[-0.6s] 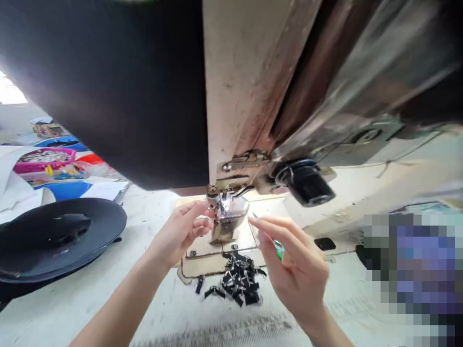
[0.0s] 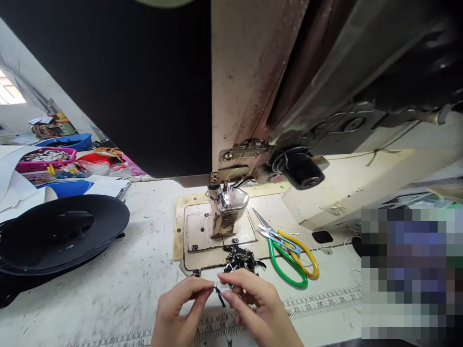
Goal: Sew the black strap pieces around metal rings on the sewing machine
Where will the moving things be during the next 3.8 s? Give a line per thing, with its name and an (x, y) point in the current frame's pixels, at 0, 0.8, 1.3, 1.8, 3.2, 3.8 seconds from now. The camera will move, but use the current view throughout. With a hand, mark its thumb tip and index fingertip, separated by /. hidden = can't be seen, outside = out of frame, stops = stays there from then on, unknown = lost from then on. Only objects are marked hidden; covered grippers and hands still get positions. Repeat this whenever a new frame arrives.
black strap piece with metal ring: (219, 294) (225, 277) (227, 277) (225, 274) (222, 203) hidden
left hand: (207, 288)/(216, 289) (225, 285)/(222, 280) (230, 285)/(227, 280) unknown
right hand: (226, 291)/(217, 281) (237, 283)/(229, 285) (230, 280)/(226, 271) (226, 266)/(225, 278) (247, 213)/(227, 200) (254, 246)/(237, 238)

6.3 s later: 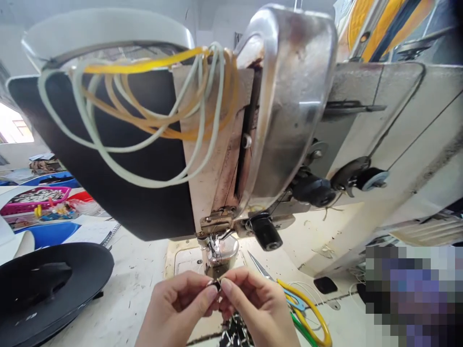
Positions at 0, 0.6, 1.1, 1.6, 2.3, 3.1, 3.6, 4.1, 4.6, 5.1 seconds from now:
black strap piece with metal ring: (216, 284) (213, 250) (214, 247) hidden hidden hidden hidden hidden hidden hidden
black strap piece with metal ring: hidden hidden hidden hidden (222, 336) (219, 342) (222, 346) (217, 332) (218, 339) (217, 346)
left hand: (223, 276)/(216, 284) (204, 247)/(202, 248) (209, 244)/(205, 245) (210, 294)/(206, 305) (221, 328)/(223, 335) (220, 344)/(219, 342) outside (216, 327)/(214, 326) (218, 330)/(212, 341) (216, 338)/outside
right hand: (221, 278)/(218, 290) (234, 265)/(215, 258) (239, 263)/(219, 251) (265, 324)/(254, 321) (233, 346)/(222, 340) outside/(216, 345) (225, 338)/outside (222, 339)/(215, 326) (221, 339)/(216, 327) (218, 342)/outside

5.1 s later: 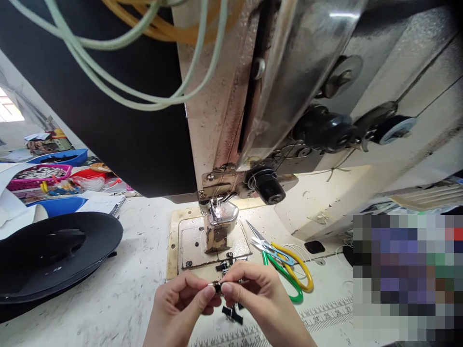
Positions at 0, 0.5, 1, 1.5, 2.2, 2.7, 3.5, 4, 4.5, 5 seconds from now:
black strap piece with metal ring: (218, 287) (215, 229) (213, 215) (214, 216) hidden hidden hidden hidden hidden hidden
black strap piece with metal ring: hidden hidden hidden hidden (218, 288) (218, 289) (216, 221) (214, 216) (214, 214) hidden
left hand: (217, 282)/(212, 294) (223, 230)/(213, 239) (209, 213)/(204, 215) (212, 207)/(211, 212) (215, 288)/(223, 292) (222, 290)/(227, 291) (223, 221)/(212, 230) (210, 214)/(204, 213) (211, 213)/(205, 214) (227, 297)/(223, 289)
right hand: (219, 284)/(222, 295) (221, 230)/(219, 238) (239, 225)/(220, 218) (239, 225)/(218, 212) (231, 297)/(219, 298) (219, 287)/(217, 292) (221, 224)/(221, 231) (237, 227)/(218, 215) (239, 225)/(220, 213) (248, 305)/(241, 307)

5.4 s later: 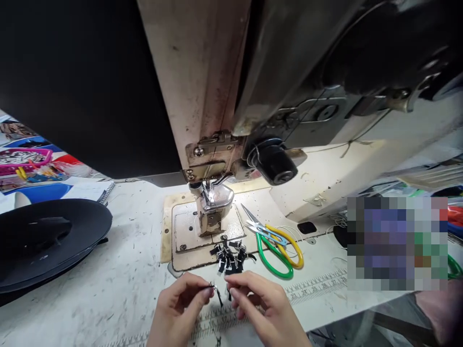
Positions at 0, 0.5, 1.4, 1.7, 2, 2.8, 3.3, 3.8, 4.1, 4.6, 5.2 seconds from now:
black strap piece with metal ring: (216, 293) (212, 290) (210, 285) (203, 270) (198, 266) (213, 276) (208, 205) (207, 198) (206, 199) hidden hidden
right hand: (233, 288)/(223, 285) (218, 311)/(210, 272) (219, 285)/(211, 282) (218, 282)/(204, 277) (215, 289)/(200, 283) (213, 268)/(215, 276) (222, 207)/(212, 205) (227, 205)/(214, 199) (226, 206)/(211, 196) (226, 244)/(223, 251) (226, 263)/(215, 261)

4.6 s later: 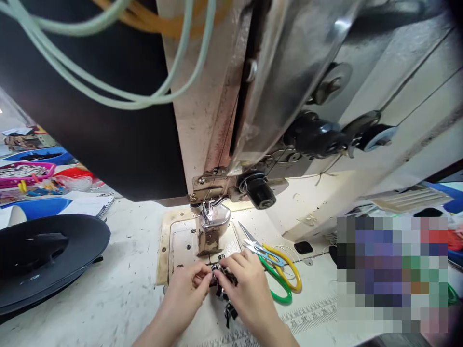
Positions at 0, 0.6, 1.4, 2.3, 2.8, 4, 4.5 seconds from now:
black strap piece with metal ring: (215, 275) (211, 277) (211, 278) (214, 276) (214, 278) (206, 218) (206, 219)
left hand: (217, 271)/(216, 283) (216, 281)/(214, 274) (213, 273)/(214, 277) (215, 278)/(213, 274) (219, 279)/(219, 277) (205, 214)/(199, 219) (204, 215)/(201, 220)
right hand: (223, 264)/(221, 272) (224, 284)/(213, 281) (224, 284)/(213, 279) (217, 278)/(212, 276) (220, 266)/(220, 283) (227, 228)/(209, 221) (228, 230)/(209, 220)

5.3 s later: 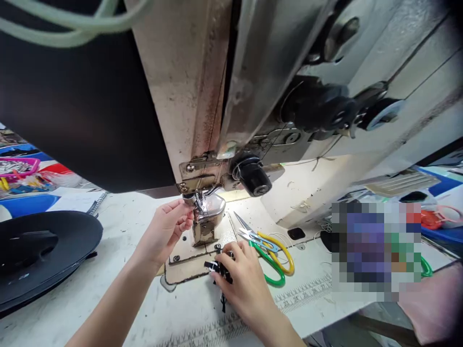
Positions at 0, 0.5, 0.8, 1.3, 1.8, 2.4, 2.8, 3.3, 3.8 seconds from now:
black strap piece with metal ring: (212, 266) (216, 267) (211, 284) (217, 283) (211, 281) (210, 274) (214, 280) (212, 285) (204, 215)
left hand: (199, 204)/(193, 211) (191, 215)/(191, 229) (211, 282)/(212, 282) (218, 288)/(215, 290) (213, 282)/(206, 275) (212, 281)/(208, 273) (211, 283)/(217, 289) (214, 287)/(217, 290) (202, 209)/(196, 219)
right hand: (218, 268)/(217, 266) (222, 264)/(215, 268) (228, 281)/(214, 284) (219, 280)/(221, 283) (214, 283)/(214, 284) (213, 280)/(214, 281) (216, 285)/(211, 272) (215, 281)/(215, 285) (210, 218)/(205, 216)

